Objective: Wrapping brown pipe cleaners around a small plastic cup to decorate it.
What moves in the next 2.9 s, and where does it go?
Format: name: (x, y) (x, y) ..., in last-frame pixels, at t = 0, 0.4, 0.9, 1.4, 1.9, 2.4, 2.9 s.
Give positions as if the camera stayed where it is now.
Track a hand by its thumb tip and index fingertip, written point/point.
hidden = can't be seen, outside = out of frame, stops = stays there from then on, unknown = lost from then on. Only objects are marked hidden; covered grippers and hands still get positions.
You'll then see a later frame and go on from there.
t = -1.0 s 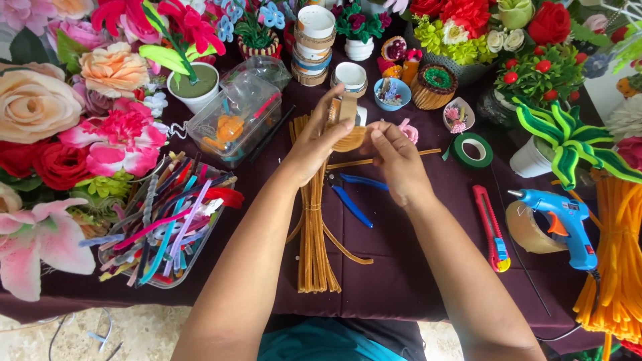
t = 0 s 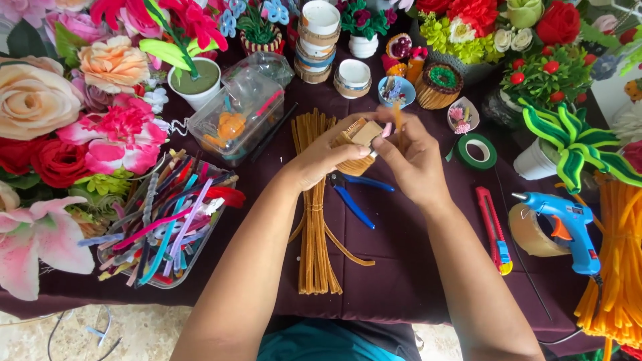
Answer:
small cup wrapped in brown pipe cleaners: (358, 146) (355, 146) (354, 149) (354, 151) (353, 152) (348, 147) (344, 132)
single brown pipe cleaner: (400, 135) (401, 148) (398, 145) (400, 145) (397, 144) (395, 143) (367, 136)
left hand: (369, 151)/(380, 110) (369, 152)/(372, 121) (373, 157)/(373, 124) (369, 146)/(373, 125) (375, 153)/(374, 124) (366, 134)/(368, 120) (347, 134)/(351, 105)
right hand: (369, 142)/(375, 116) (365, 151)/(372, 126) (362, 158)/(371, 134) (364, 148)/(370, 138) (365, 154)/(371, 144) (362, 148)/(369, 136) (370, 143)/(370, 136)

